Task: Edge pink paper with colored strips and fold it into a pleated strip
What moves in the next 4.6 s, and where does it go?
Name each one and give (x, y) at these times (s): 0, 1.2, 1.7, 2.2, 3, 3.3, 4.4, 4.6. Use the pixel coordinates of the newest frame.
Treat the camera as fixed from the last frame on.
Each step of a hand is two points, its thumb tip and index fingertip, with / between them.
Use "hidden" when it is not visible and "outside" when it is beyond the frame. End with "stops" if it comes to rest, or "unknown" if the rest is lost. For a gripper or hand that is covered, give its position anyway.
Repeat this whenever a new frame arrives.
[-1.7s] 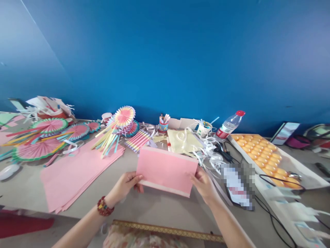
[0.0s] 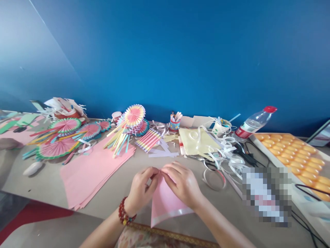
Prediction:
pink paper sheet: (168, 200) (172, 202) (173, 205) (174, 208) (161, 181) (158, 181) (183, 167) (184, 168)
white tape backing strip: (172, 215) (177, 218) (177, 221) (178, 224) (160, 197) (160, 200) (184, 188) (186, 190)
left hand: (157, 175)/(159, 178) (160, 177)/(162, 182) (160, 179)/(163, 183) (161, 180)/(164, 185) (134, 171)/(134, 171) (136, 170)/(136, 169) (157, 183)/(157, 190) (158, 183)/(154, 191)
right hand: (165, 173)/(160, 173) (168, 174)/(164, 176) (169, 175)/(165, 177) (171, 176)/(167, 179) (248, 161)/(247, 161) unknown

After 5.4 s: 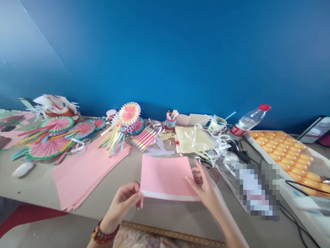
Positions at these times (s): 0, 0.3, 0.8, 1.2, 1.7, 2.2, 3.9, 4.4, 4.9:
pink paper sheet: (168, 178) (161, 181) (167, 179) (167, 178) (166, 178) (165, 178) (158, 185) (160, 188) (160, 188)
white tape backing strip: (169, 197) (164, 201) (167, 200) (166, 200) (165, 202) (166, 202) (223, 140) hidden hidden
left hand: (142, 191)/(139, 199) (146, 193)/(144, 203) (156, 194)/(156, 204) (159, 196)/(157, 207) (159, 196)/(158, 208) (160, 197)/(158, 209) (132, 202)/(127, 214) (134, 191)/(139, 183) (141, 196)/(150, 190)
right hand: (189, 177)/(192, 162) (179, 188)/(174, 186) (164, 197)/(162, 203) (164, 198)/(163, 204) (164, 198)/(162, 204) (166, 198)/(164, 205) (223, 137)/(220, 133) (174, 150)/(171, 148) (169, 154)/(167, 154)

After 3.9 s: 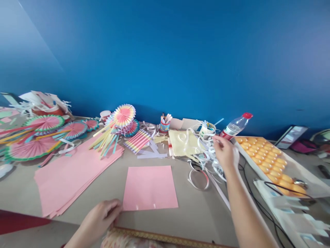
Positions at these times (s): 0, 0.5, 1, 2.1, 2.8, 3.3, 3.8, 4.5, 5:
lavender paper strip: (152, 156) (152, 156) (147, 155) (143, 164) (143, 174) (143, 168) (143, 166) (144, 164) (144, 163)
left hand: (123, 205)/(117, 218) (125, 194)/(131, 186) (132, 199)/(142, 193) (133, 161)/(133, 162) (130, 174)/(132, 176) (127, 172)/(131, 172) (129, 170)/(131, 170) stops
right hand: (212, 141)/(209, 137) (167, 153)/(164, 151) (161, 157)/(159, 157) (158, 164)/(157, 164) (160, 177)/(158, 177) (162, 174)/(160, 173) (162, 173)/(161, 172) stops

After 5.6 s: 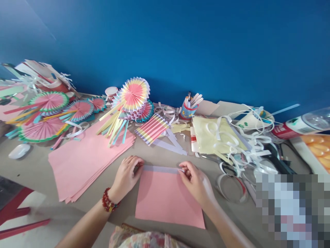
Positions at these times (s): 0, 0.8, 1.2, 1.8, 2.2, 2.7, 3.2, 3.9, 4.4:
left hand: (141, 165)/(143, 166) (141, 165)/(143, 166) (141, 165)/(144, 166) (140, 165)/(144, 166) (140, 166)/(144, 166) (140, 166)/(144, 167) (140, 165)/(144, 165) (140, 183)/(147, 174) (136, 182)/(142, 176)
right hand: (182, 171)/(181, 168) (182, 171)/(181, 168) (182, 170)/(181, 168) (182, 170)/(181, 168) (182, 170)/(181, 168) (182, 171)/(181, 168) (183, 170)/(181, 168) (182, 171)/(178, 172) (186, 177)/(179, 175)

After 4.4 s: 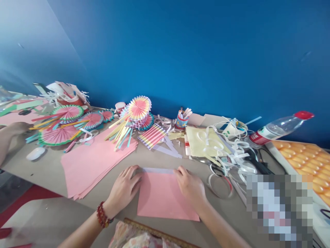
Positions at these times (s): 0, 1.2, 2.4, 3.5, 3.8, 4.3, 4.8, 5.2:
lavender paper strip: (171, 146) (169, 143) (182, 142) (164, 200) (163, 201) (163, 207) (161, 210) (161, 213)
left hand: (139, 180)/(143, 176) (146, 184)/(152, 175) (143, 178)/(149, 172) (150, 193)/(151, 196) (149, 194)/(147, 198) (144, 200)/(141, 204) (141, 201)/(139, 206) (141, 203)/(140, 206)
right hand: (182, 176)/(176, 175) (172, 152)/(170, 149) (186, 141)/(184, 141) (178, 199)/(172, 198) (179, 199)/(177, 201) (182, 201)/(180, 206) (180, 205)/(178, 206) (179, 206)/(180, 208)

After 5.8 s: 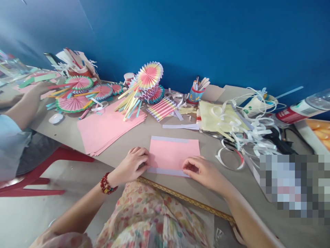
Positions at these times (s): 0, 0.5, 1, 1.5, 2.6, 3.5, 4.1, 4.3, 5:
left hand: (149, 164)/(148, 167) (149, 164)/(148, 166) (148, 165)/(148, 167) (148, 164)/(147, 167) (148, 165)/(148, 167) (158, 175)/(165, 170) (146, 180)/(154, 173) (145, 179)/(154, 172) (142, 173)/(149, 165)
right hand: (185, 169)/(185, 171) (185, 170)/(185, 172) (186, 170)/(185, 171) (186, 170)/(186, 172) (186, 169)/(185, 171) (196, 177)/(186, 177) (186, 181)/(177, 177) (187, 181)/(177, 175) (191, 181)/(182, 173)

